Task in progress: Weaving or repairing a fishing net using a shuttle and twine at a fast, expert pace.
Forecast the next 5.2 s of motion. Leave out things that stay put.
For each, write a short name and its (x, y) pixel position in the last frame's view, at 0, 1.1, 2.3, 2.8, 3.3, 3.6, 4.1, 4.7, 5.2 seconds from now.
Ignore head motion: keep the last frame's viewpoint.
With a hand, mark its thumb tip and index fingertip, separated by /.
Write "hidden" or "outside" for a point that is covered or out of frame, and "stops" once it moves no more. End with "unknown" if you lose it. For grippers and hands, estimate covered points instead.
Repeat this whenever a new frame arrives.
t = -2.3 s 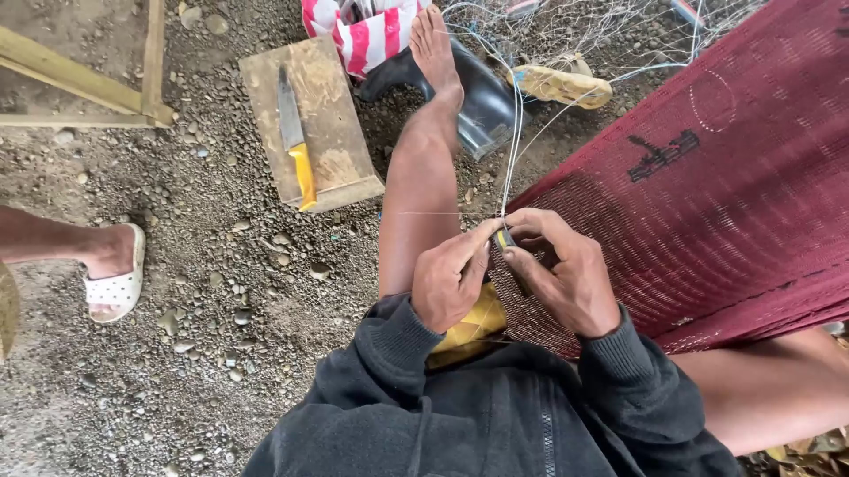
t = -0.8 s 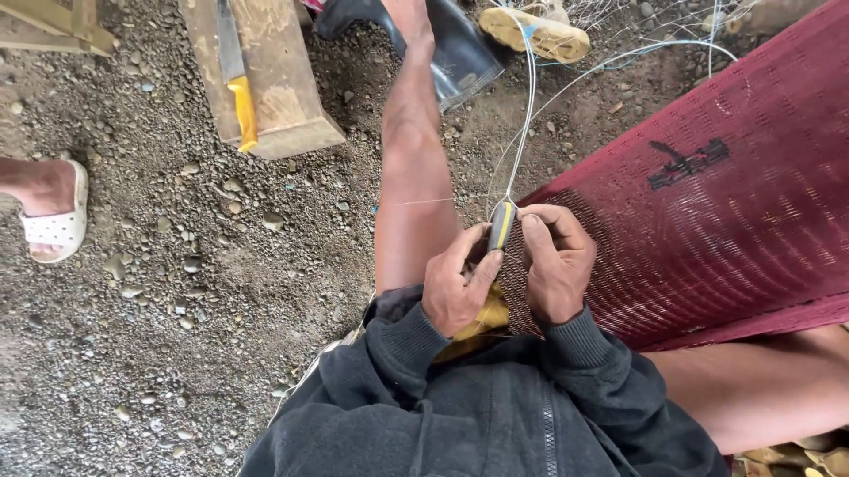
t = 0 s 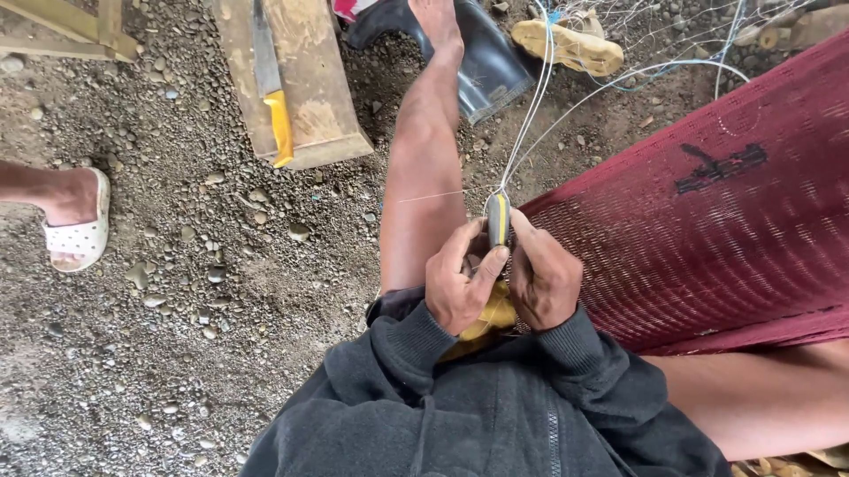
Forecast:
grey and yellow net float: (499, 220) (516, 231) (522, 222) (511, 216) (519, 214) (512, 221) (505, 215) (516, 203) (516, 209)
fishing net with white cords: (543, 86) (535, 103) (544, 91) (516, 74) (534, 81) (523, 87) (513, 89) (558, 70) (556, 71)
left hand: (509, 249)/(492, 224) (494, 265)/(504, 235) (507, 268)/(497, 259) (506, 266)/(500, 263) (503, 256)/(503, 218) (511, 258)/(510, 208) (509, 241)/(507, 208) (493, 248)/(505, 245) (493, 250)/(498, 262)
right hand: (521, 236)/(508, 212) (514, 245)/(517, 214) (530, 221)/(519, 194) (496, 230)/(506, 209) (512, 222)/(501, 204) (508, 231)/(495, 210) (497, 225)/(490, 209) (513, 203)/(495, 191) (517, 214)/(492, 196)

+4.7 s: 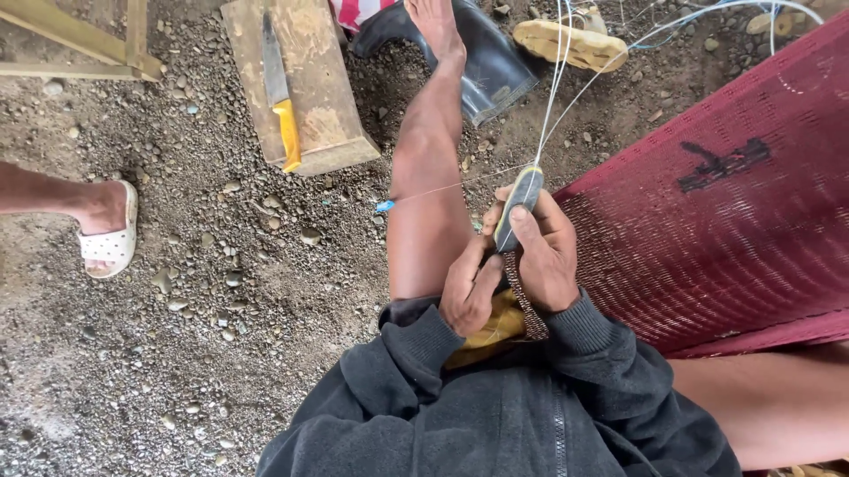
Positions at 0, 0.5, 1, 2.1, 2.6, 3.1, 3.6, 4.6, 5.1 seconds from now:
grey and yellow net float: (519, 207) (518, 213) (513, 217) (516, 217) (517, 222) (515, 229) (508, 236) (510, 233) (542, 214)
fishing net with white cords: (557, 69) (555, 70) (535, 70) (530, 80) (523, 82) (528, 85) (515, 99) (489, 90) (529, 85)
left hand: (497, 253)/(510, 249) (498, 253)/(503, 265) (497, 258)/(504, 265) (506, 270)/(512, 267) (507, 270)/(515, 267) (511, 293)/(521, 279) (464, 252)/(505, 227) (493, 230)/(485, 230) (409, 141)/(410, 99)
right hand: (515, 207)/(497, 194) (519, 218)/(494, 200) (524, 213)/(492, 195) (507, 223)/(501, 197) (536, 211)/(503, 206) (526, 217)/(496, 220) (508, 244)/(508, 218) (506, 243)/(506, 211) (543, 227)/(535, 200)

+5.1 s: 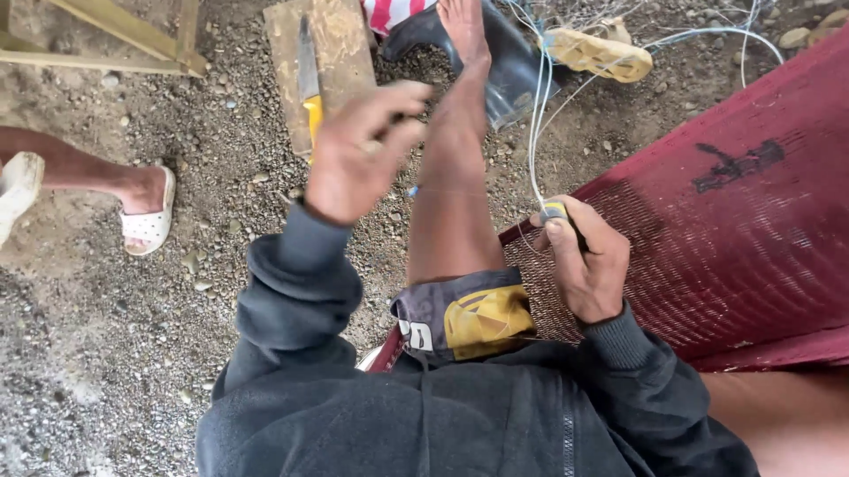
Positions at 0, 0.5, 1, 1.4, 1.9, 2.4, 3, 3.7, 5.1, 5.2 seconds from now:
grey and yellow net float: (554, 215) (547, 214) (550, 218) (556, 222) (559, 232) (552, 230) (551, 211) (534, 201) (536, 212) (539, 213)
blue netting shuttle: (413, 192) (396, 217) (384, 234) (500, 349) (450, 232) (491, 190) (493, 195) (481, 191) stops
fishing net with white cords: (544, 90) (542, 88) (554, 86) (564, 90) (536, 110) (529, 96) (535, 78) (531, 66) (547, 62) (556, 60)
left hand: (427, 139)/(430, 99) (408, 199)/(415, 191) (387, 217)/(401, 219) (505, 350)/(530, 323) (490, 236)/(503, 226) (536, 203)/(539, 194) (534, 194)/(534, 200) (520, 189)/(516, 196) (532, 192)/(531, 191) (528, 192)/(531, 191)
right hand: (555, 228)/(548, 200) (550, 217)/(538, 199) (560, 209)/(542, 198) (564, 209)/(552, 196) (555, 232)/(548, 214) (549, 232)/(550, 210) (545, 216)/(548, 191) (521, 204)/(529, 183) (548, 197)/(521, 211) (554, 199)/(522, 212)

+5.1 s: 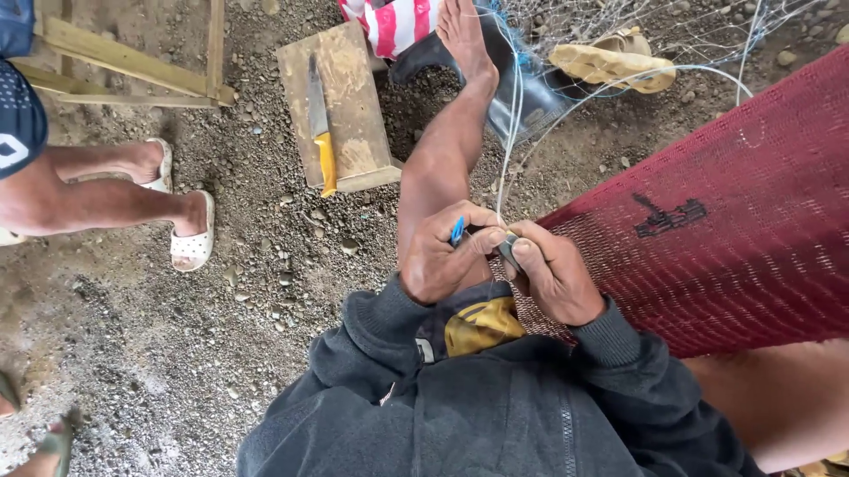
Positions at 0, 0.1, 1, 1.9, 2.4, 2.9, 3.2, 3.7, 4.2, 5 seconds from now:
grey and yellow net float: (511, 248) (514, 248) (519, 263) (510, 268) (527, 248) (520, 233) (541, 241) (547, 239) (547, 239) (535, 233)
blue netting shuttle: (458, 232) (456, 229) (468, 235) (455, 229) (318, 381) (649, 473) (599, 410) (595, 417) (487, 220) (555, 422)
fishing net with white cords: (516, 106) (525, 104) (511, 115) (522, 120) (551, 112) (551, 107) (566, 102) (567, 105) (562, 105) (560, 108)
left hand: (503, 231)/(503, 229) (499, 232)/(503, 229) (503, 237)/(499, 242) (497, 253)/(500, 243) (385, 381)/(394, 381) (615, 469)/(626, 443) (576, 411)/(573, 400) (562, 412)/(574, 398) (478, 232)/(489, 209) (569, 444)/(579, 436)
right hand: (521, 235)/(498, 245) (526, 236)/(500, 245) (529, 246)/(499, 256) (512, 253)/(500, 262) (532, 237)/(515, 246) (524, 231)/(513, 231) (549, 222)/(530, 230) (549, 234)/(537, 233) (553, 238)/(535, 237) (537, 238)/(529, 240)

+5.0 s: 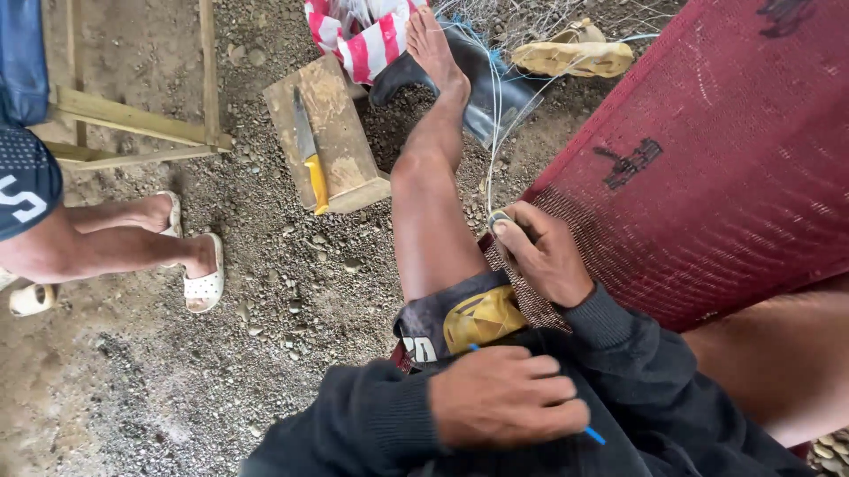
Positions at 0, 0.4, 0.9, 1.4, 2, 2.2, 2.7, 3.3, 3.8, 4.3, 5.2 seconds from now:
grey and yellow net float: (500, 224) (504, 221) (517, 226) (501, 235) (508, 234) (504, 236) (500, 234) (500, 245) (495, 249) (508, 221) (518, 218)
blue netting shuttle: (544, 397) (555, 398) (550, 394) (553, 371) (449, 229) (484, 202) (488, 185) (638, 127) (489, 49) (487, 39) (483, 245)
fishing net with white cords: (497, 106) (501, 109) (511, 105) (492, 108) (487, 111) (471, 108) (455, 112) (444, 100) (478, 108) (481, 120) (498, 97)
left hand: (560, 418)/(568, 407) (597, 435)/(593, 429) (584, 423)/(579, 415) (576, 395)/(576, 388) (443, 237)/(446, 210) (470, 210)/(477, 182) (486, 188)/(494, 179) (612, 147)/(612, 130) (481, 64)/(473, 66) (481, 57)/(473, 62) (508, 250)/(500, 225)
right hand: (503, 229)/(496, 232) (509, 229)/(498, 229) (522, 221)/(504, 224) (502, 233)/(488, 234) (506, 232)/(496, 238) (495, 239)/(493, 234) (490, 235)/(492, 225) (490, 242)/(497, 233) (488, 244)/(491, 225) (511, 214)/(498, 216) (525, 198)/(511, 205)

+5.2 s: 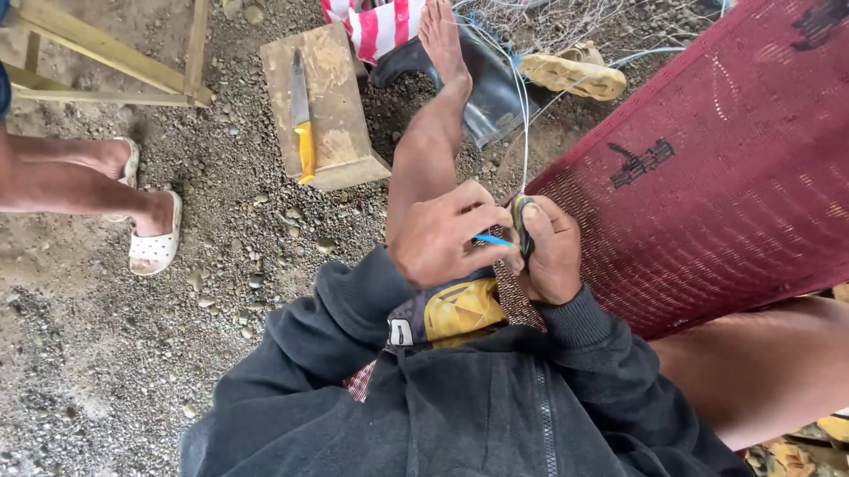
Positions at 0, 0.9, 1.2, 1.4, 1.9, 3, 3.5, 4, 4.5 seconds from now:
grey and yellow net float: (523, 223) (526, 220) (525, 224) (522, 227) (521, 214) (499, 249) (499, 232) (504, 229) (512, 236)
blue netting shuttle: (492, 240) (497, 224) (484, 200) (491, 183) (468, 153) (598, 90) (650, 365) (374, 317) (386, 308)
fishing net with white cords: (524, 103) (524, 99) (519, 104) (514, 109) (495, 109) (487, 86) (489, 107) (497, 119) (503, 111)
left hand: (516, 248)/(512, 223) (510, 211)/(506, 218) (504, 211)/(495, 210) (506, 203)/(495, 201) (491, 176)/(483, 187) (602, 110)/(592, 132) (605, 328)/(606, 316) (413, 326)/(413, 335) (393, 305)/(412, 340)
right hand: (533, 204)/(517, 210) (536, 206)/(520, 213) (532, 209)/(516, 219) (524, 214)/(509, 223) (516, 222)/(511, 219) (496, 243)/(503, 234) (493, 236)/(498, 230) (506, 234)/(498, 239) (511, 223)/(497, 233)

